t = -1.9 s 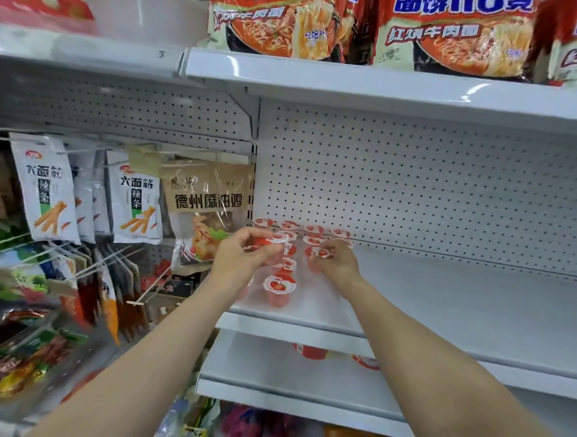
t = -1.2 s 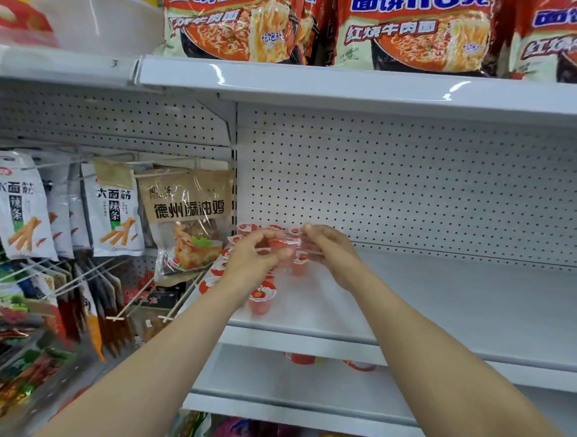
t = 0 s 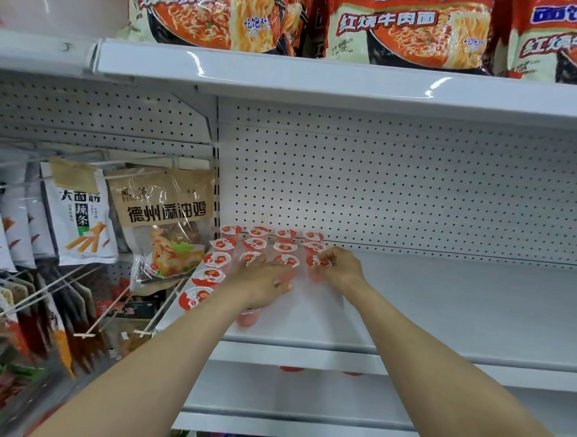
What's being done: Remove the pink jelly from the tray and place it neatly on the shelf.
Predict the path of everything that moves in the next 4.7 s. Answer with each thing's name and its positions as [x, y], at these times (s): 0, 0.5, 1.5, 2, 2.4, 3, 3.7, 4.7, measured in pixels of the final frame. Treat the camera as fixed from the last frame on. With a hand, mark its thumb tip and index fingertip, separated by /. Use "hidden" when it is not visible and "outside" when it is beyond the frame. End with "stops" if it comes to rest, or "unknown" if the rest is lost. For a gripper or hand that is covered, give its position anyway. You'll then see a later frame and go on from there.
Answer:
left hand: [291, 280]/[293, 262] [271, 260]/[273, 232] outside outside outside outside outside outside
right hand: [314, 271]/[319, 259] [304, 246]/[315, 229] outside/[23, 268] outside outside outside outside outside

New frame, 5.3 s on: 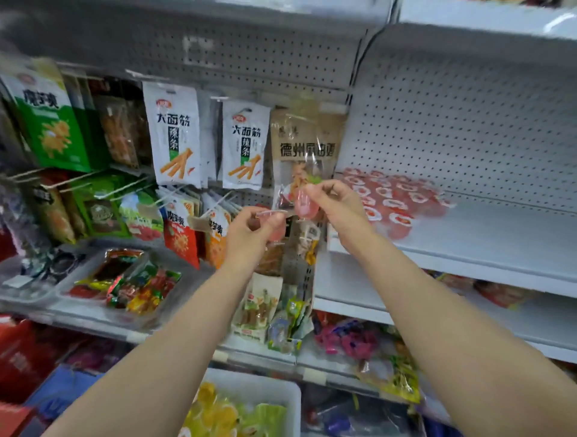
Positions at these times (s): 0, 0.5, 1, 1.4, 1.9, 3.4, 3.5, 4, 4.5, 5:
pink jelly cup: [307, 203] [449, 186] [431, 213] [432, 213] [432, 215] [432, 215] [432, 215] [432, 215] hidden hidden
pink jelly cup: [273, 224] [396, 199] [417, 192] [426, 188] [464, 189] [460, 217] [460, 217] [460, 217] hidden hidden
left hand: [281, 215]/[273, 218] [409, 196]/[396, 188] [430, 197]/[415, 182] [435, 198]/[423, 179] [474, 200]/[452, 173] [405, 167]/[385, 150] [383, 155]/[361, 142] [244, 183]/[230, 161] [188, 266]/[177, 256] [182, 385]/[170, 384]
right hand: [304, 189]/[309, 196] [446, 176]/[456, 175] [422, 213]/[429, 208] [423, 213]/[431, 209] [467, 185]/[471, 186] [426, 160]/[430, 151] [406, 153]/[409, 142] [268, 174]/[274, 158] [213, 258]/[222, 246] [211, 372]/[218, 364]

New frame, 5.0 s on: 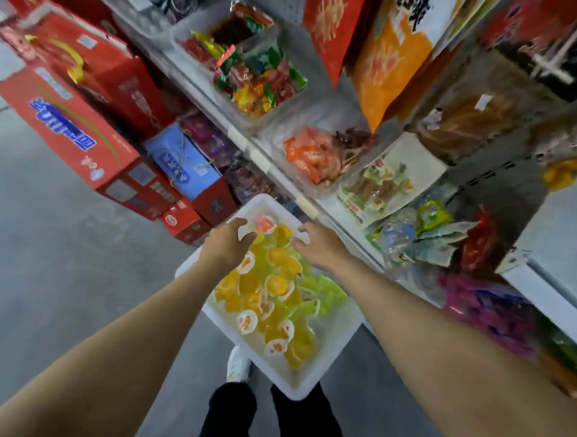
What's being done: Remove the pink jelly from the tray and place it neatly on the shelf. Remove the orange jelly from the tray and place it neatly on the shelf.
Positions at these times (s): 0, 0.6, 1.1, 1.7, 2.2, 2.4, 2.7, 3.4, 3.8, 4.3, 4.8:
pink jelly cup: [265, 224] [265, 224] [262, 221] [243, 232] [225, 251] [223, 256] [223, 262] [399, 142] hidden hidden hidden
orange jelly cup: hidden hidden hidden [274, 245] [268, 268] [264, 273] [267, 271] [503, 183] hidden hidden outside
left hand: [254, 232]/[244, 220] [249, 234]/[244, 226] [266, 230]/[253, 217] [251, 231]/[245, 230] [231, 250]/[226, 249] [228, 256]/[224, 253] [230, 261]/[221, 251] [423, 154]/[412, 123] unknown
right hand: [289, 237]/[300, 229] [264, 232]/[276, 221] [272, 232]/[272, 230] [273, 238]/[268, 238] [261, 265]/[270, 263] [254, 274]/[269, 266] [260, 270]/[269, 250] [567, 157]/[560, 177] unknown

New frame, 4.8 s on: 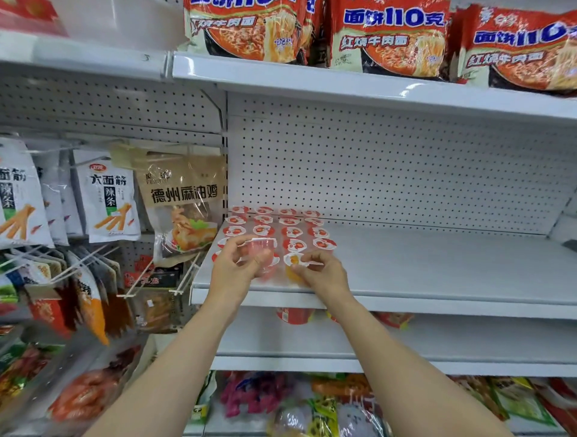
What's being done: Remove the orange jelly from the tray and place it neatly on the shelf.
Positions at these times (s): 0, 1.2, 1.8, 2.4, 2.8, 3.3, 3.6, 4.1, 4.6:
pink jelly cup: [261, 251] [330, 258] [331, 268] stops
left hand: [271, 249]/[258, 235] [310, 269]/[304, 254] [309, 273]/[303, 253] [310, 275]/[303, 253] [310, 277]/[303, 253] [282, 252]/[279, 221] [198, 199]/[187, 185] [34, 271]/[23, 251] outside
right hand: [292, 266]/[301, 261] [324, 252]/[333, 248] [324, 264]/[331, 258] [326, 262]/[334, 253] [325, 262]/[337, 254] [311, 230]/[322, 214] [224, 195]/[238, 180] [64, 257]/[92, 236] [63, 424]/[84, 403]

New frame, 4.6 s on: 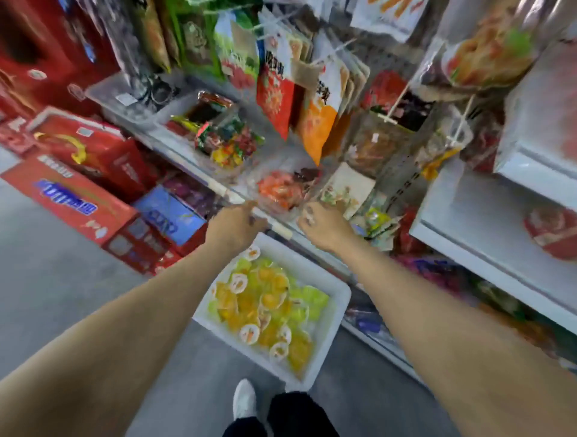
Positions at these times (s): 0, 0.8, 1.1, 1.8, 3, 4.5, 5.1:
orange jelly cup: hidden [284, 303] [282, 301] [295, 261] outside outside outside
orange jelly cup: hidden [222, 284] [225, 285] [247, 254] outside outside outside
left hand: [265, 217]/[255, 201] [252, 291]/[235, 275] [249, 286]/[233, 274] [259, 255]/[245, 244] outside outside outside
right hand: [297, 216]/[307, 206] [274, 307]/[282, 294] [272, 309]/[280, 296] [286, 264]/[289, 254] outside outside outside

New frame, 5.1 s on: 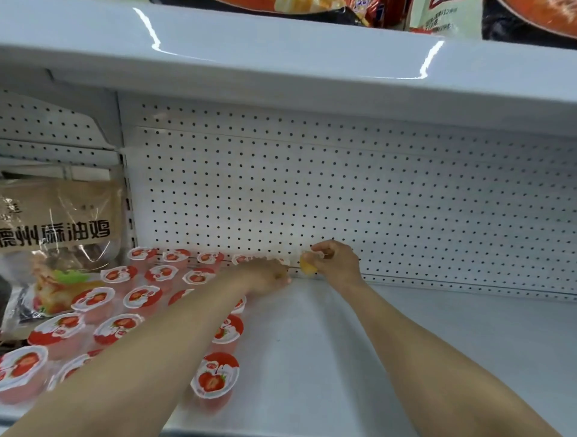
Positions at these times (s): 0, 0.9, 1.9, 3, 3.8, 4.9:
left hand: [290, 278]/[284, 277] [242, 246]/[239, 215] outside outside outside outside
right hand: [303, 253]/[311, 250] [277, 232]/[291, 216] outside outside outside outside

